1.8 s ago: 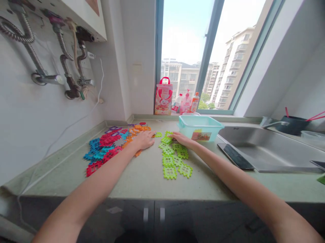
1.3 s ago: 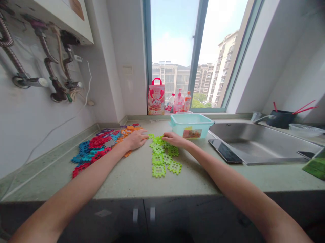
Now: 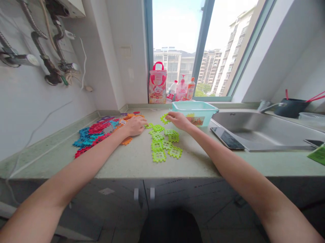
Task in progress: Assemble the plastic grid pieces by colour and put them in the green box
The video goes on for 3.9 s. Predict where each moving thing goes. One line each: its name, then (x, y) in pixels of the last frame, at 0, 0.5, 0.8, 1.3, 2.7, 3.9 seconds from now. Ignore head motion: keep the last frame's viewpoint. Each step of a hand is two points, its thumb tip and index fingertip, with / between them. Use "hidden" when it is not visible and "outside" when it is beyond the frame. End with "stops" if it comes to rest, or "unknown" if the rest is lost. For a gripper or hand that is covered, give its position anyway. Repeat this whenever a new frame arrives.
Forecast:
green open frame piece: (149, 126) (149, 127) (150, 127) (150, 124) (150, 121) (158, 127)
green plastic grid piece: (165, 119) (159, 128) (156, 130) hidden hidden hidden
left hand: (143, 128)/(149, 127) (148, 129)/(149, 127) (147, 129)/(149, 124) (149, 127)/(148, 120) (149, 125)/(149, 117) (150, 124)/(150, 124)
right hand: (166, 118)/(167, 121) (160, 126)/(156, 124) (158, 131)/(156, 131) (161, 140)/(156, 136) (157, 132)/(159, 127) (158, 130)/(158, 125)

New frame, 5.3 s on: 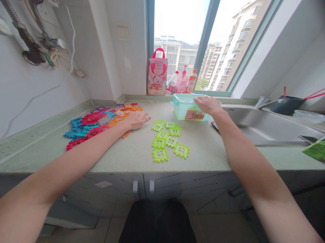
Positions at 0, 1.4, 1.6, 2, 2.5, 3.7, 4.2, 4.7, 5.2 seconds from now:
green square grid piece: (158, 143) (158, 143) (158, 143) (157, 134) stops
left hand: (150, 118)/(148, 116) (161, 135)/(165, 130) (162, 138)/(166, 131) (158, 130)/(160, 125) (157, 127)/(159, 122) (153, 126)/(151, 123) (151, 125)/(151, 123) (152, 126)/(152, 122) (154, 127)/(155, 121)
right hand: (194, 99)/(195, 101) (169, 126)/(169, 124) (169, 126)/(169, 124) (168, 120)/(169, 122) (168, 120)/(164, 115) (164, 125)/(161, 121) (165, 125)/(161, 122) (169, 125)/(164, 122) (161, 121)/(160, 117)

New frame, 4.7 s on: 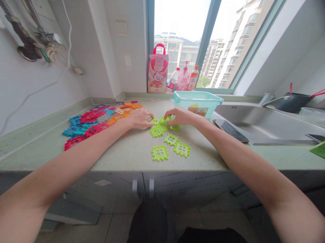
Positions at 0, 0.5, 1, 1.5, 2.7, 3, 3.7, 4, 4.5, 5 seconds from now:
green square grid piece: (157, 132) (157, 132) (157, 132) (157, 131) (154, 132) (151, 134) (159, 115) (158, 119) stops
right hand: (169, 123)/(165, 119) (162, 118)/(160, 115) (158, 121)/(157, 118) (157, 134)/(153, 130) (158, 132)/(154, 136) (158, 133)/(149, 134) (163, 117)/(162, 115) (162, 120)/(161, 119) (168, 123)/(168, 117) (176, 129)/(175, 124)

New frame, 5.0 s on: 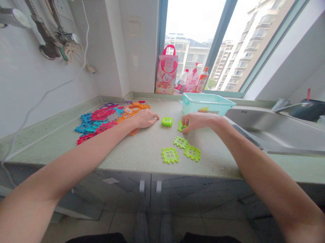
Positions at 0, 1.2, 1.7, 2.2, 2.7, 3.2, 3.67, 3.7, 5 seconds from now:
green lattice grid piece: (181, 142) (181, 142) (181, 142) (181, 142) (181, 142) (181, 142) (181, 142) (181, 142) (170, 122)
stack of green grid pieces: (167, 122) (167, 121) (167, 121) (177, 101) (209, 97) hidden hidden hidden hidden
right hand: (184, 132)/(184, 126) (170, 127)/(168, 115) (168, 126)/(167, 118) (179, 107)/(178, 99) (208, 100)/(211, 95) (207, 99)/(208, 102) (184, 123)/(183, 121) (184, 125)/(182, 122) (167, 126)/(166, 117)

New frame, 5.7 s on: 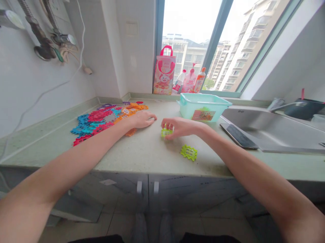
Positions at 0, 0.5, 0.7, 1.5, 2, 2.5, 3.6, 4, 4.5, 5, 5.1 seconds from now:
green window grid piece: (167, 134) (168, 122) (166, 123) (166, 123) hidden hidden hidden hidden hidden hidden hidden
green window grid piece: (189, 153) (189, 153) (189, 153) (175, 120) (168, 120) hidden hidden hidden hidden hidden hidden
stack of green grid pieces: hidden hidden (166, 124) (166, 124) (166, 124) (166, 122) (203, 90) (196, 99) (194, 99) hidden hidden
right hand: (166, 138)/(163, 129) (165, 124)/(165, 120) (167, 127)/(171, 124) (167, 118)/(167, 119) (165, 114)/(165, 113) (165, 126)/(165, 119) (200, 95)/(203, 91) (196, 100)/(197, 100) (195, 100)/(196, 103) (195, 100)/(195, 105) (195, 98)/(194, 100)

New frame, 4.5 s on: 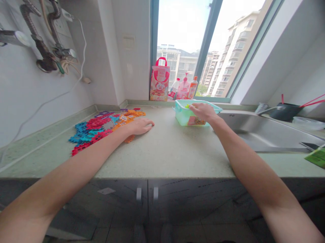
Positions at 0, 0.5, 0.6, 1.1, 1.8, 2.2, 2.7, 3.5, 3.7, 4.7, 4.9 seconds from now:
orange grid piece: (129, 139) (129, 139) (129, 139) (129, 139) (129, 139) (129, 139) (129, 139) (129, 139) (139, 142) (145, 141) (148, 138)
orange grid piece: hidden hidden hidden hidden (122, 133) (122, 133) (122, 133) (122, 133) (148, 132) (149, 132) hidden
red grid piece: hidden hidden hidden hidden hidden hidden (134, 133) (138, 133) (138, 132) (116, 132) hidden
left hand: (152, 127)/(154, 126) (151, 127)/(153, 126) (151, 127)/(153, 126) (149, 126)/(151, 126) (116, 132)/(117, 123) (122, 131)/(119, 122) (135, 128)/(130, 125) (140, 134)/(133, 131) (143, 134)/(135, 134) (119, 135)/(114, 131) (122, 127)/(119, 123)
right hand: (190, 107)/(190, 109) (189, 106)/(189, 111) (189, 105)/(188, 106) (172, 118)/(165, 116) (167, 127)/(164, 129) (167, 129)/(164, 130) (168, 130)/(164, 131) (164, 132)/(159, 131) (145, 152)/(136, 138) (150, 150)/(148, 144) (153, 142)/(151, 141)

